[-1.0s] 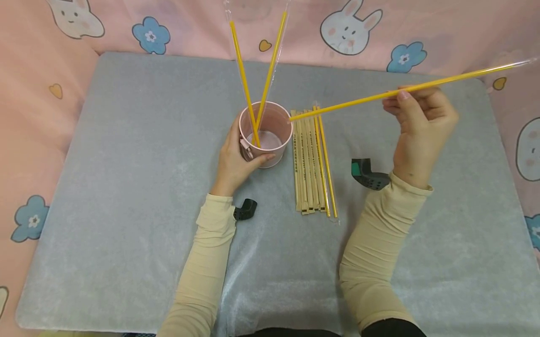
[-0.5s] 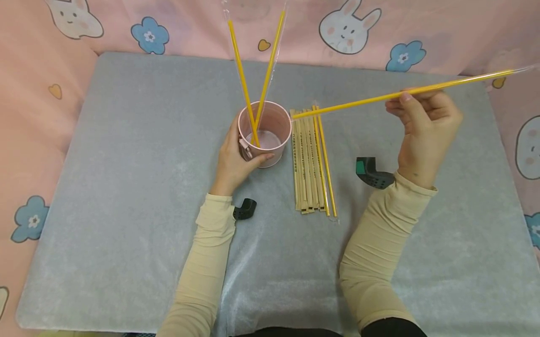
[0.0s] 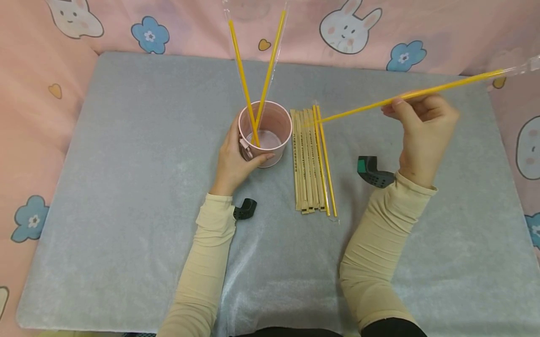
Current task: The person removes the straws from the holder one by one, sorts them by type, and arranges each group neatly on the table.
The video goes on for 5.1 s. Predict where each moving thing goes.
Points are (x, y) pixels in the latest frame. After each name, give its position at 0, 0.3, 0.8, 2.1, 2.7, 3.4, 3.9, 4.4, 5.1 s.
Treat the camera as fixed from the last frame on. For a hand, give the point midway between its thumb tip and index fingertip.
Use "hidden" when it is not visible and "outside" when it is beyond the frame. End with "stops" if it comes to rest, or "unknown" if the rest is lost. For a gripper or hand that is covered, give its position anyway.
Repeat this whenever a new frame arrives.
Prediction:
yellow straw in clear wrapper: (411, 95) (395, 100) (389, 103) (339, 156) (337, 160) (335, 160) stops
right hand: (400, 99) (390, 102) (386, 109) (343, 146) (341, 148) (337, 148) stops

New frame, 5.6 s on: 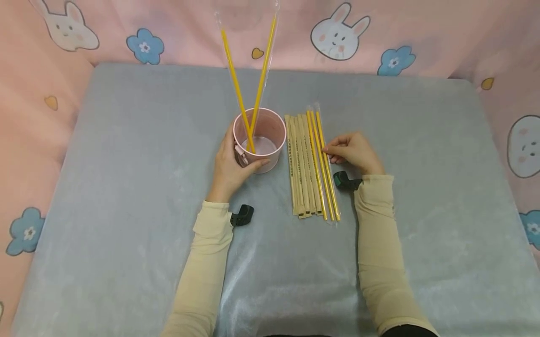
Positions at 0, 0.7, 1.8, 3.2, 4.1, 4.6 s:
right hand: (331, 151) (332, 152) (334, 145) (278, 103) (264, 102) (272, 99)

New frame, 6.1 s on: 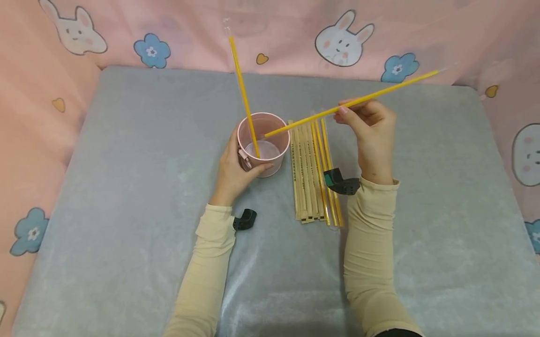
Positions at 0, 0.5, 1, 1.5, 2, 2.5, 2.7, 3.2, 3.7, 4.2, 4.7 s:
yellow straw in clear wrapper: (352, 104) (363, 104) (376, 103) (398, 102) (411, 104) (421, 107) (421, 108) (418, 108) (409, 109) (426, 106) (368, 139)
right hand: (345, 107) (359, 105) (372, 104) (389, 104) (402, 105) (407, 108) (407, 110) (405, 110) (396, 111) (409, 111) (371, 134)

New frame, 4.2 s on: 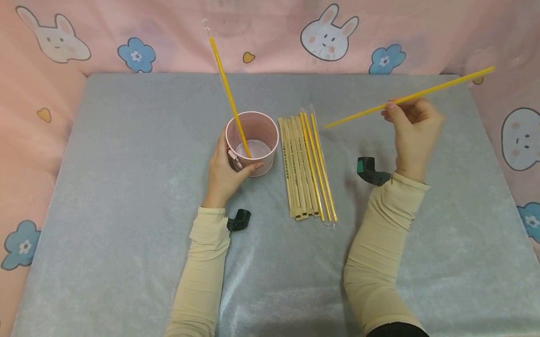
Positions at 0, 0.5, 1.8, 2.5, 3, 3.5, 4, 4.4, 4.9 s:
yellow straw in clear wrapper: (409, 97) (356, 133) (329, 159) stops
right hand: (394, 103) (359, 128) (333, 152) (333, 154) (336, 150) (336, 142) (334, 135) (332, 132) (317, 128)

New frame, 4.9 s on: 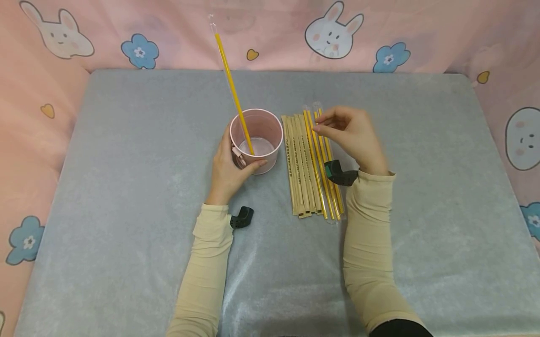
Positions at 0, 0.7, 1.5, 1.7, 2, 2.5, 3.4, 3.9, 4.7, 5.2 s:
yellow straw in clear wrapper: (235, 95) (235, 95) (235, 95) (235, 95) (236, 94) (230, 95) (247, 91) (293, 85) (359, 76) (393, 70)
right hand: (321, 126) (289, 129) (255, 118) (252, 118) (252, 120) (250, 126) (255, 127) (283, 125) (327, 107) (356, 100)

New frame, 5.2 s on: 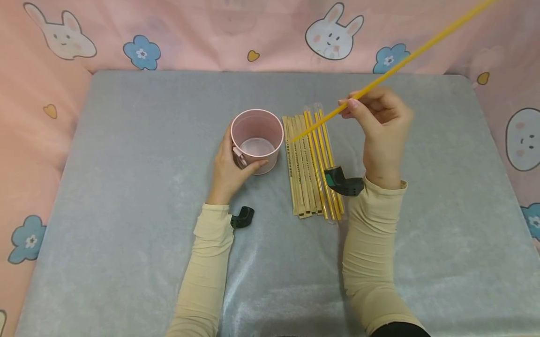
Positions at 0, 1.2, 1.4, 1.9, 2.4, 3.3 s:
yellow straw in clear wrapper: (392, 70) (385, 94) (371, 103) (354, 131) (346, 143) (339, 159)
right hand: (356, 100) (376, 119) (368, 128) (357, 146) (353, 153) (346, 165)

